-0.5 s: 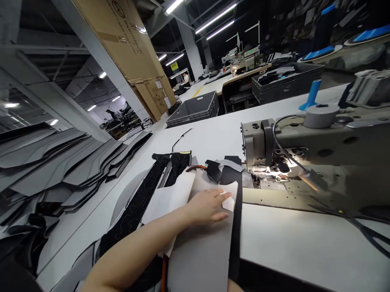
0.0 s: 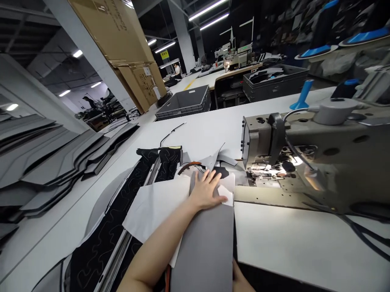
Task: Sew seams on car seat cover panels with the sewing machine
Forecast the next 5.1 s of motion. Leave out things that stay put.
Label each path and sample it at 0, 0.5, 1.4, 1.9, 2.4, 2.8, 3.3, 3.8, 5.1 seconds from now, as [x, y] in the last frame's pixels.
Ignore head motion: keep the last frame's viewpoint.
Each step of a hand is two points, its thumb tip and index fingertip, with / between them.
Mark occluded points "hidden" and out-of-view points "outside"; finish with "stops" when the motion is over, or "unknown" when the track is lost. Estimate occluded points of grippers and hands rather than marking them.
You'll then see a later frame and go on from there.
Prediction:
grey and black car seat cover: [165, 227] [168, 231] [179, 219] [179, 222] [179, 219] [181, 221] [183, 222] [185, 224] [188, 228]
left hand: [229, 198]/[223, 175] [232, 191]/[238, 181] [245, 193]/[245, 180] [242, 185]/[245, 183] [246, 190]/[249, 180] [251, 189]/[255, 182] [248, 187]/[254, 181] [250, 186]/[255, 184] [259, 212]/[252, 184]
right hand: [210, 281]/[203, 281] [231, 290]/outside [249, 263]/[239, 254] [241, 264]/[229, 265] [253, 264]/[242, 265] [256, 261]/[240, 261] [254, 263]/[240, 258] [254, 263]/[241, 258] [263, 274]/[245, 276]

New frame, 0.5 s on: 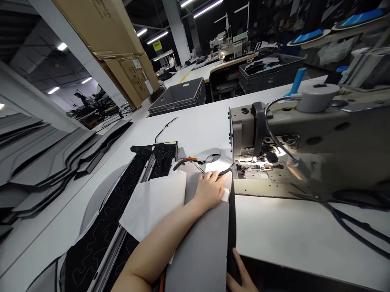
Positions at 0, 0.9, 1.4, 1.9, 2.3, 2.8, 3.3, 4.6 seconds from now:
grey and black car seat cover: [155, 227] [166, 215] [166, 218] [166, 215] [168, 218] [170, 218] [172, 220] [174, 224]
left hand: [221, 185]/[227, 175] [233, 187]/[233, 174] [231, 179]/[234, 177] [234, 184]/[238, 174] [238, 183]/[243, 175] [237, 181]/[242, 175] [239, 179]/[244, 177] [245, 204]/[240, 177]
right hand: [216, 280]/[206, 287] [233, 254]/[224, 246] [225, 255]/[215, 257] [237, 254]/[227, 256] [239, 251]/[226, 252] [238, 254]/[225, 250] [238, 253]/[226, 249] [245, 263]/[229, 266]

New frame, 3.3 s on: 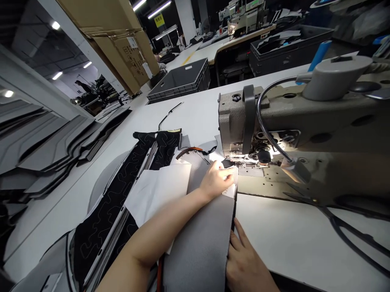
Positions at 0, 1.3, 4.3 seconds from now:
grey and black car seat cover: [155, 215] [155, 219] [143, 217]
left hand: [230, 176]/[236, 174] [232, 203]/[232, 174] [172, 205]/[180, 186]
right hand: [219, 251]/[207, 246] [222, 264]/[206, 264] unknown

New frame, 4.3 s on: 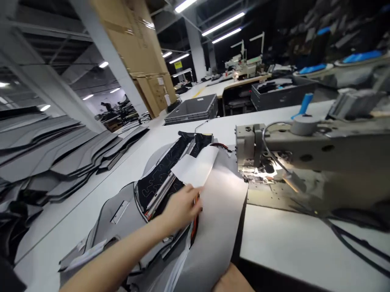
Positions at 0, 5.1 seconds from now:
grey and black car seat cover: [174, 211] [196, 192]
left hand: [197, 203]/[202, 189] [234, 207]/[243, 195]

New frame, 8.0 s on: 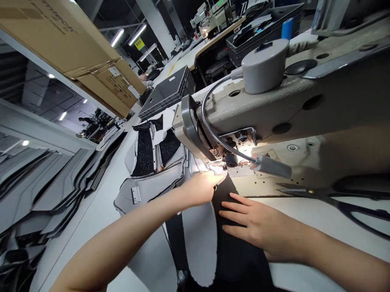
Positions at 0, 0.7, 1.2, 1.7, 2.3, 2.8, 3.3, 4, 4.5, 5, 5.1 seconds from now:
grey and black car seat cover: [180, 195] [175, 196] [175, 194] [173, 198] [173, 192] [173, 192] [172, 191] [175, 191] [172, 190] stops
left hand: [210, 186]/[226, 178] [220, 185]/[222, 172] [196, 196]/[216, 182] [223, 202]/[229, 184] [225, 190]/[223, 173] [226, 191]/[224, 177] [222, 193]/[224, 179] [222, 185]/[228, 175] [223, 186]/[227, 178] [222, 188]/[227, 181] [221, 190]/[228, 182]
right hand: [251, 240]/[222, 229] [220, 213]/[208, 214] [241, 256]/[221, 253] [218, 231]/[204, 232] [236, 205]/[227, 211] [237, 180]/[228, 175] [240, 190]/[228, 183] [226, 227]/[218, 212] [229, 218]/[221, 213] [238, 181]/[229, 176] [237, 181]/[228, 175]

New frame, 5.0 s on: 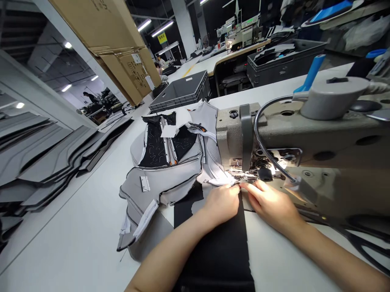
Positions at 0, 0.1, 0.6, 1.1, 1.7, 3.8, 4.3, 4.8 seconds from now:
grey and black car seat cover: [182, 187] [181, 186] [182, 185] [188, 185] [190, 181] hidden [200, 167] [185, 181]
left hand: [234, 196]/[238, 191] [232, 198]/[239, 192] [231, 202]/[236, 186] [235, 215]/[232, 200] [233, 207]/[237, 184] unknown
right hand: [251, 193]/[242, 186] [250, 192]/[240, 185] [251, 193]/[239, 182] [254, 244]/[239, 238] [237, 286]/[216, 274] unknown

